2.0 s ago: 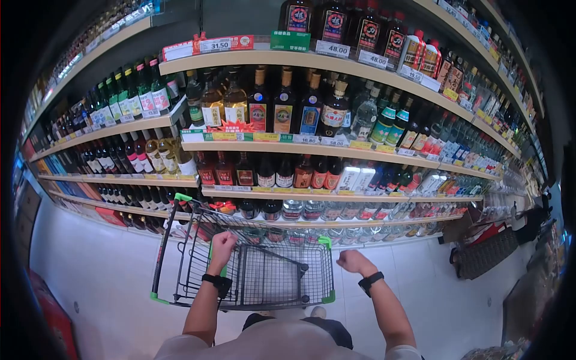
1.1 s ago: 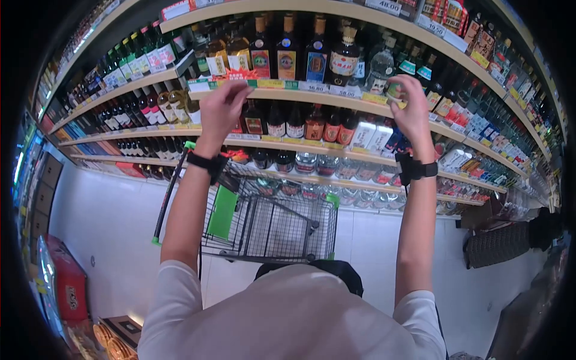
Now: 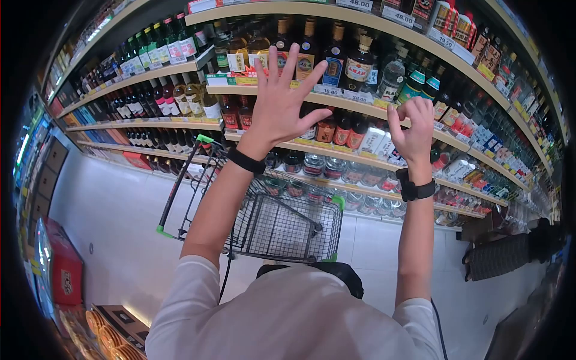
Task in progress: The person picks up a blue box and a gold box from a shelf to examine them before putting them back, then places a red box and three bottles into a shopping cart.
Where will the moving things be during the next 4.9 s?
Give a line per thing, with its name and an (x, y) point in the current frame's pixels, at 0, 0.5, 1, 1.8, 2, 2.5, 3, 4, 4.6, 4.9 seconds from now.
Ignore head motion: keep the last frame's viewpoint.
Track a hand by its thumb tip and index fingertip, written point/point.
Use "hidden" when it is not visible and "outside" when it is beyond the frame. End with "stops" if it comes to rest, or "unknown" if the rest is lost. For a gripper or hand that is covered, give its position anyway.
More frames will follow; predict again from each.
red-capped amber liquor bottle with blue label: outside outside outside outside outside outside outside outside (296, 122) (287, 153)
left hand: (329, 111)/(328, 64) (206, 66)/(250, 40) (220, 67)/(215, 85) (213, 64)/(217, 55) (214, 65)/(216, 56) (214, 74)/(221, 67) (204, 85)/(214, 76) (247, 90)/(253, 77) (291, 161)/(282, 114) (275, 177)/(282, 143)
right hand: (391, 112)/(400, 111) (446, 103)/(416, 65) (376, 93)/(390, 109) outside outside outside outside outside (273, 120)/(304, 96) (304, 145)/(298, 134)

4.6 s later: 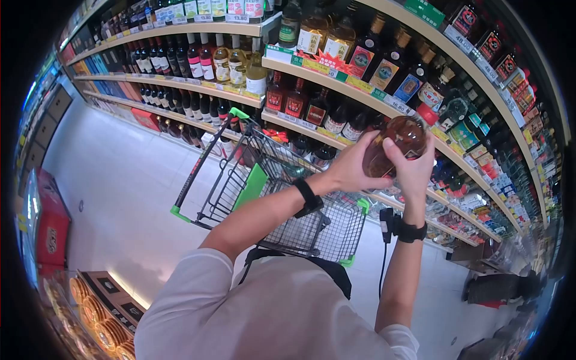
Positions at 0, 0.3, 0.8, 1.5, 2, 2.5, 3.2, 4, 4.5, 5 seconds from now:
red-capped amber liquor bottle with blue label: (396, 146) (370, 170) (362, 183) (382, 162) (356, 146) (359, 158) (370, 205) (349, 217) (325, 209) (290, 184)
left hand: (390, 188)/(384, 131) (365, 198)/(368, 159) (344, 172)/(363, 177) (364, 155)/(362, 140) (333, 130)/(373, 147) (337, 147)/(365, 150) (352, 233)/(363, 192) (353, 233)/(356, 202) (338, 221)/(333, 201) (295, 183)/(290, 175)
right hand: (387, 141)/(414, 124) (399, 172)/(387, 154) (388, 187)/(369, 173) (391, 168)/(394, 152) (388, 179)/(397, 158) (398, 171)/(397, 154) (369, 208)/(384, 188) (351, 216)/(358, 208) (355, 222)/(355, 215) (343, 245)/(342, 246)

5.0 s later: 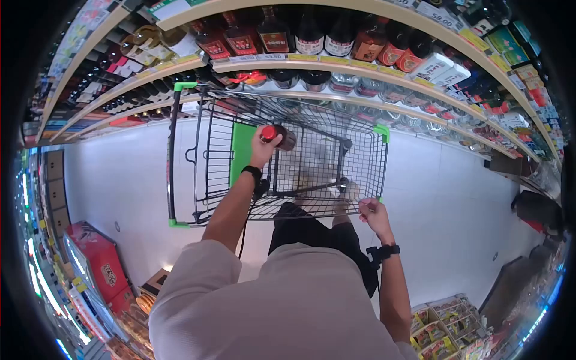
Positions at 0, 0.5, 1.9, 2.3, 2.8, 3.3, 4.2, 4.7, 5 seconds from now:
red-capped amber liquor bottle with blue label: (279, 137) (274, 131) (274, 121) (293, 131) stops
left hand: (282, 138)/(273, 129) (280, 133)/(272, 128) (269, 125)/(260, 119) (255, 164)/(249, 162) (265, 220)/(265, 218) (281, 217)/(280, 216) (303, 217)/(293, 213) (286, 102)/(287, 105) unknown
right hand: (361, 204)/(360, 204) (340, 209)/(342, 208) (348, 225)/(349, 212) (376, 211)/(374, 204) (380, 210)/(375, 205) (386, 206)/(387, 196) (434, 115)/(430, 120) unknown

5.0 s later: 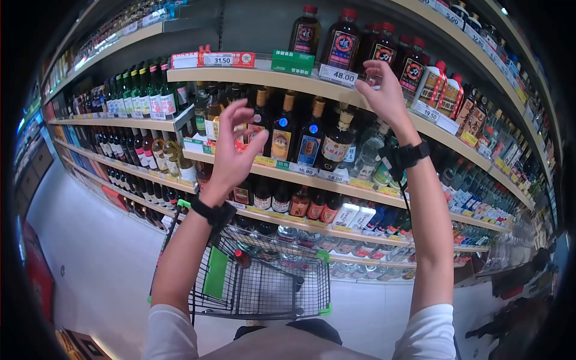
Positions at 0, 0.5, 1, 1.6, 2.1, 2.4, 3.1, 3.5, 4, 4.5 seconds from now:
red-capped amber liquor bottle with blue and orange label: (342, 43) (342, 43) (340, 41) (341, 35) (386, 71) (370, 167) (353, 188) (355, 190) (309, 202) (313, 218)
left hand: (257, 126)/(250, 108) (277, 108)/(264, 76) (269, 155)/(263, 126) (273, 178)/(267, 153) (307, 173)/(305, 150) (364, 221)/(349, 152) (336, 196)/(346, 180) (328, 196)/(323, 179) (279, 205)/(335, 210) (321, 244)/(300, 197)
right hand: (357, 80)/(366, 66) (334, 37)/(363, 28) (326, 42)/(357, 26) (322, 31)/(361, 13) (375, 63)/(414, 44) (367, 165)/(387, 132) (383, 179)/(364, 166) (370, 189)/(368, 169) (354, 222)/(350, 202) (321, 246)/(340, 200)

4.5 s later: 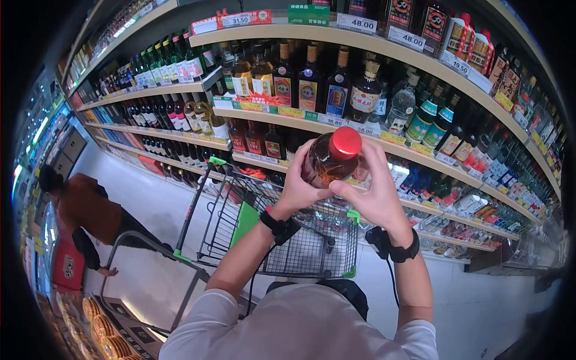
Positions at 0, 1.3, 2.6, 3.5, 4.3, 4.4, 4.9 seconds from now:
red-capped amber liquor bottle with blue and orange label: (331, 160) (292, 235) (282, 234) (274, 228) stops
left hand: (339, 189)/(319, 140) (284, 250)/(280, 224) (234, 238)/(231, 233) (239, 251)/(238, 247) (250, 228)/(250, 226) (247, 227)/(248, 225) (244, 225)/(244, 222)
right hand: (333, 186)/(355, 138) (284, 225)/(295, 219) (279, 231)/(284, 223) (268, 226)/(272, 217) (310, 250)/(312, 247) (312, 252)/(313, 250) (318, 248)/(319, 248)

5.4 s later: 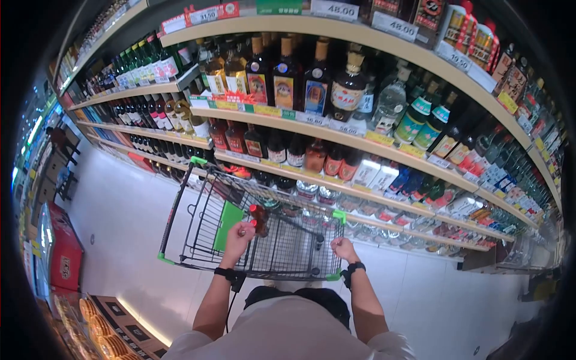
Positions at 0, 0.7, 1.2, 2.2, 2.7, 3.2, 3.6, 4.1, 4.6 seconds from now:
red-capped amber liquor bottle with black and red label: (392, 6) (392, 6) (392, 6) (392, 6) outside outside outside (411, 48) (339, 129)
left hand: (253, 230)/(252, 226) (255, 212)/(254, 206) (241, 186)/(240, 179) (221, 187)/(217, 177) (222, 197)/(217, 185) (226, 208)/(223, 195) (225, 204)/(223, 191) (257, 184)/(259, 169) (314, 139)/(323, 108)
right hand: (333, 245)/(332, 245) (364, 213)/(362, 213) (394, 151)/(396, 156) outside outside outside outside (414, 13)/(433, 10) (330, 92)/(345, 82)

